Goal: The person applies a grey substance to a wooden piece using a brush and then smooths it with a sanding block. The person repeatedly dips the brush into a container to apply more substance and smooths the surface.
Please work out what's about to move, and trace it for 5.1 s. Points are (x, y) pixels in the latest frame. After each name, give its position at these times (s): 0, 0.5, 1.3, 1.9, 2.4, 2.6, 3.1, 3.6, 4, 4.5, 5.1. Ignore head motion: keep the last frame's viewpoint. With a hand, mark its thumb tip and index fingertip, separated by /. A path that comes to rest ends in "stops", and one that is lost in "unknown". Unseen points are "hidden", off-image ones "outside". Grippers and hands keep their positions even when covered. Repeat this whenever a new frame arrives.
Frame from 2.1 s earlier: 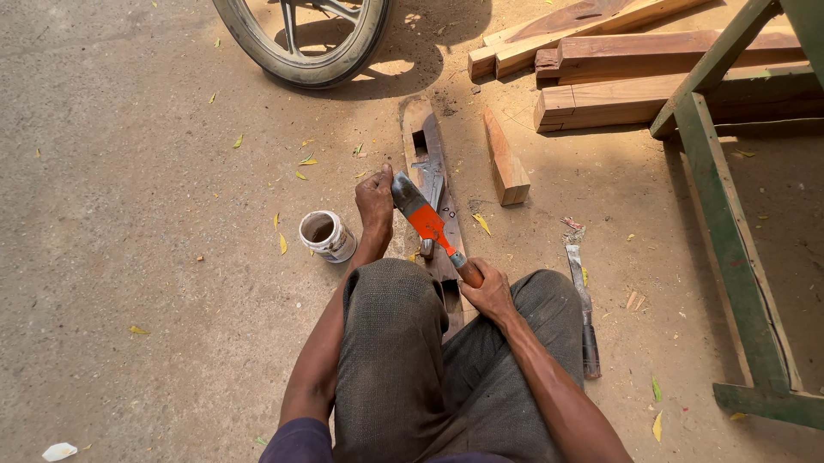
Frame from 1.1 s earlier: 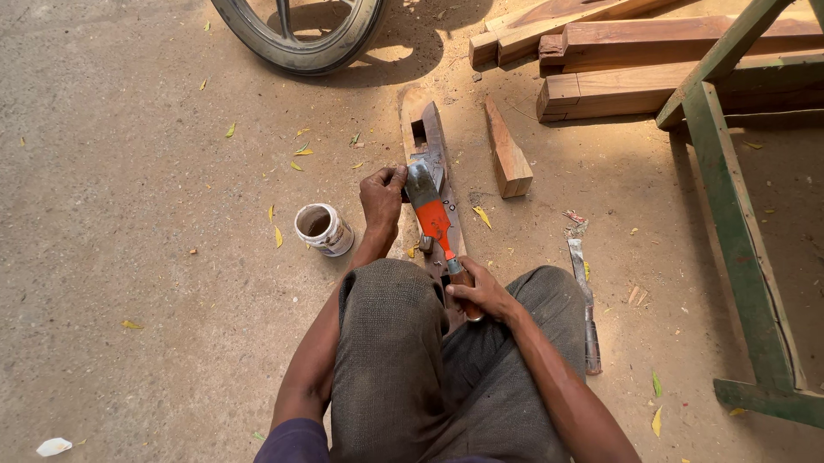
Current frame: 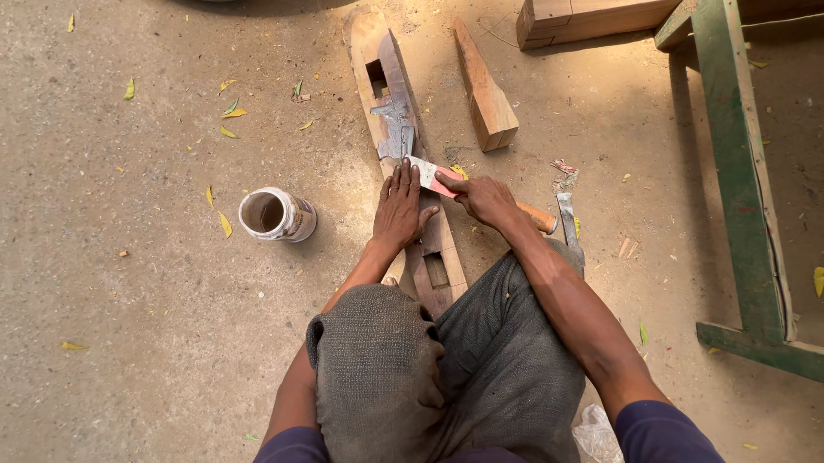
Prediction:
wide chisel with orange blade and wooden handle: (474, 193) (485, 197) (480, 155) (492, 208) (482, 215) (479, 227) (483, 204) (479, 182) (486, 178) (482, 193) (477, 196)
left hand: (438, 208)/(412, 164) (457, 239)/(419, 183) (453, 192)/(423, 134) (460, 239)/(441, 184) (450, 249)/(429, 190) (451, 265)/(426, 207) (453, 246)/(426, 188) (450, 225)/(421, 163) (454, 225)/(426, 163) (451, 238)/(423, 177) (415, 217)/(384, 180)
right hand: (453, 198)/(437, 176) (468, 203)/(447, 185) (464, 162)/(445, 142) (492, 219)/(463, 194) (477, 220)/(449, 203) (485, 232)/(449, 214) (469, 216)/(447, 198) (463, 190)/(444, 171) (471, 184)/(450, 168) (471, 199)/(448, 183) (464, 198)/(455, 178)

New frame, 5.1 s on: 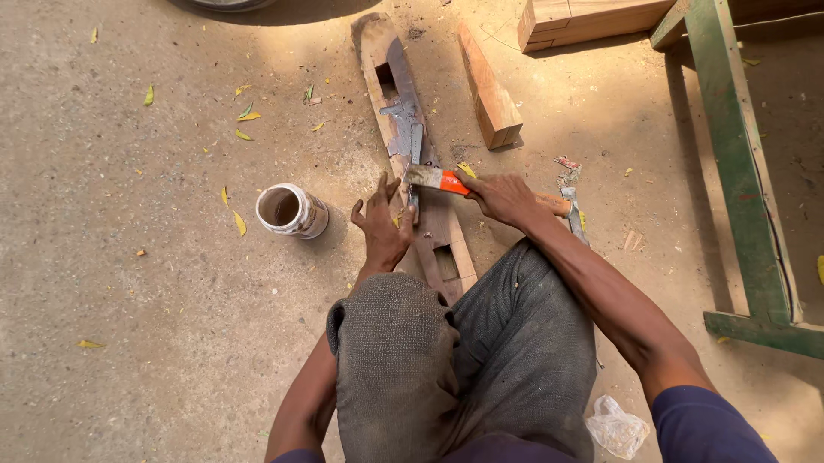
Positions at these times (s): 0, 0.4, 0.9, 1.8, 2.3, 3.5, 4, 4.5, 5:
wide chisel with orange blade and wooden handle: (480, 190) (466, 227) (457, 247) (457, 247) (458, 245) (454, 225) (471, 194) (471, 148) (457, 151)
left hand: (418, 213)/(387, 177) (431, 197)/(417, 175) (430, 191)/(410, 171) (432, 189)/(406, 176) (431, 187)/(414, 175) (420, 189)/(407, 179) (478, 210)/(465, 185) (485, 165)/(468, 141) (473, 178)/(459, 148)
right hand: (467, 193)/(457, 173) (470, 217)/(459, 234) (457, 238)/(444, 248) (456, 242)/(443, 245) (457, 242)/(443, 242) (493, 288)/(485, 239) (525, 230)/(519, 204) (520, 166)/(516, 146) (507, 184)/(508, 165)

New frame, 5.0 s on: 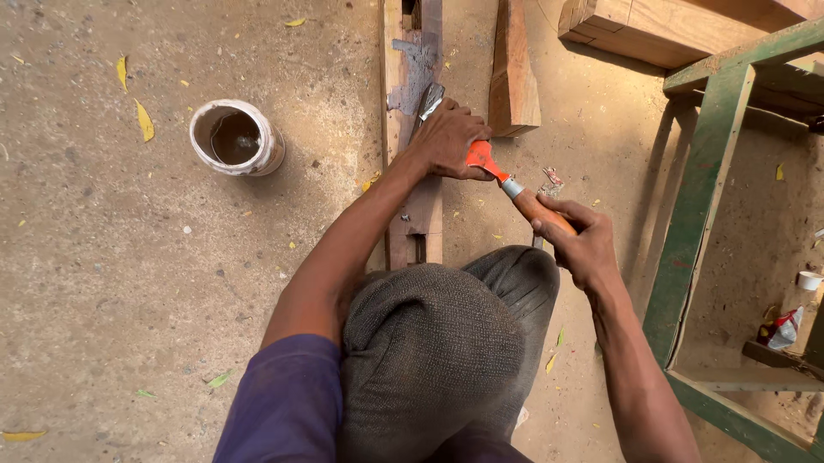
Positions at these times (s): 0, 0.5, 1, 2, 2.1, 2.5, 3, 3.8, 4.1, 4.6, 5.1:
wide chisel with orange blade and wooden handle: (487, 161) (489, 180) (488, 201) (472, 252) (481, 196) (473, 243) (484, 231) (505, 148) (488, 237) (483, 229) (483, 199)
left hand: (487, 196)/(481, 150) (486, 214)/(479, 172) (488, 234)/(480, 194) (476, 271)/(470, 224) (481, 235)/(473, 190) (484, 258)/(470, 212) (492, 246)/(478, 200) (508, 180)/(494, 143) (497, 249)/(485, 204) (492, 209)/(472, 211) (497, 195)/(464, 195)
right hand: (536, 235)/(542, 210) (536, 261)/(542, 234) (537, 276)/(541, 248) (528, 307)/(530, 274) (532, 268)/(536, 239) (533, 288)/(533, 255) (557, 267)/(553, 238) (577, 201)/(576, 175) (561, 275)/(557, 244) (541, 282)/(543, 253) (534, 267)/(536, 238)

